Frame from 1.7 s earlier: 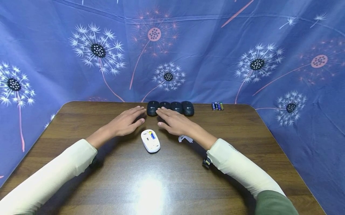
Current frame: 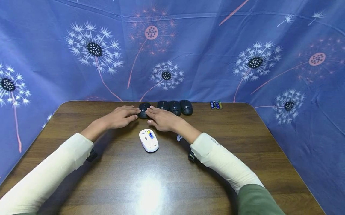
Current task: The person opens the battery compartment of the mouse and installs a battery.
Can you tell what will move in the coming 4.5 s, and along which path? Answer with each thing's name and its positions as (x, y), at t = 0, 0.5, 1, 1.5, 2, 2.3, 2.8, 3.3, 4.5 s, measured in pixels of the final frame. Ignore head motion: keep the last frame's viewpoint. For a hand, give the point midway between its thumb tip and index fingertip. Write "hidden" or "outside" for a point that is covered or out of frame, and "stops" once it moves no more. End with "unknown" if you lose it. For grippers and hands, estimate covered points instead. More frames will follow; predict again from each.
left hand: (141, 113) (140, 113) (141, 112) (141, 111) (141, 109) (141, 106) (145, 107) stops
right hand: (149, 117) (147, 113) (146, 112) (146, 111) (147, 109) (148, 108) (150, 108) stops

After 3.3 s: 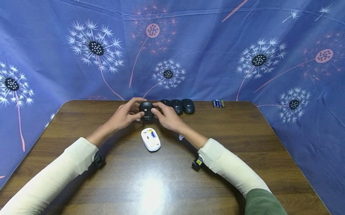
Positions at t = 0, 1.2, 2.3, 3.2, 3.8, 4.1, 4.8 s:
black battery cover: (146, 105) (148, 105) (146, 105) (135, 135) stops
left hand: (148, 107) (149, 107) (149, 108) (149, 109) (144, 107) (142, 107) (140, 108)
right hand: (154, 107) (153, 106) (154, 102) (152, 109) (167, 110) (178, 112) (204, 109)

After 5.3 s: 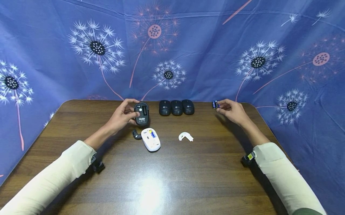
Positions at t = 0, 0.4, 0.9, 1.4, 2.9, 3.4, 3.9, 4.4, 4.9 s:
green and gold battery: (222, 104) (222, 104) (222, 105) (223, 105) (230, 102) (227, 103) (213, 102) (196, 102) (183, 102)
right hand: (222, 106) (226, 107) (226, 106) (226, 105) (233, 101) (230, 102) (216, 101) (199, 101) (185, 101)

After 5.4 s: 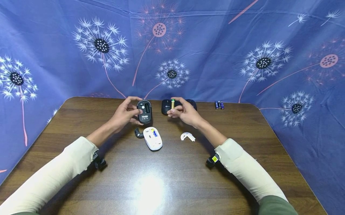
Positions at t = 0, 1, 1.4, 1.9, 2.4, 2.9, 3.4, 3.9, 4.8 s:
black wireless mouse: (144, 112) (147, 113) (148, 113) (147, 112) (148, 113) (147, 111) (138, 111) (126, 116) (113, 118)
green and gold battery: (173, 105) (156, 103) (150, 104) (149, 108) (150, 110) (145, 108) (140, 107) (129, 112) (116, 114)
left hand: (143, 106) (145, 106) (145, 106) (145, 105) (145, 107) (145, 105) (135, 104) (125, 107) (110, 111)
right hand: (174, 104) (156, 103) (149, 104) (151, 103) (150, 105) (150, 103) (146, 103) (135, 113) (120, 115)

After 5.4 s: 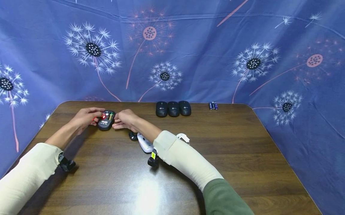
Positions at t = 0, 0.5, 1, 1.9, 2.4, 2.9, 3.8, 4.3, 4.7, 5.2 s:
black wireless mouse: (106, 120) (102, 119) (99, 118) stops
green and gold battery: (111, 116) (107, 116) (104, 116) stops
left hand: (105, 112) (102, 111) (98, 109) (101, 103) (113, 103) (129, 108) (148, 111) (154, 111) (159, 113) (160, 113)
right hand: (115, 119) (109, 122) (106, 120) (114, 116) (126, 112) (135, 114) (161, 109) (167, 112) unknown

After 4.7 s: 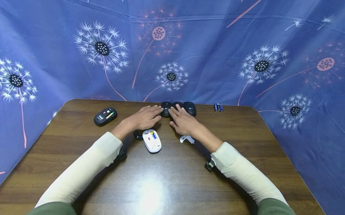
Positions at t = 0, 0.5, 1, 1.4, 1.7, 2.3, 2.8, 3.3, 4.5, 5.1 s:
black wireless mouse: (167, 109) (166, 109) (159, 113) (158, 115) (158, 115) (158, 115) (157, 116) (159, 113) (167, 119) (167, 122)
left hand: (165, 113) (165, 113) (159, 116) (156, 118) (157, 115) (157, 117) (157, 116) (158, 112) (169, 115) (170, 116)

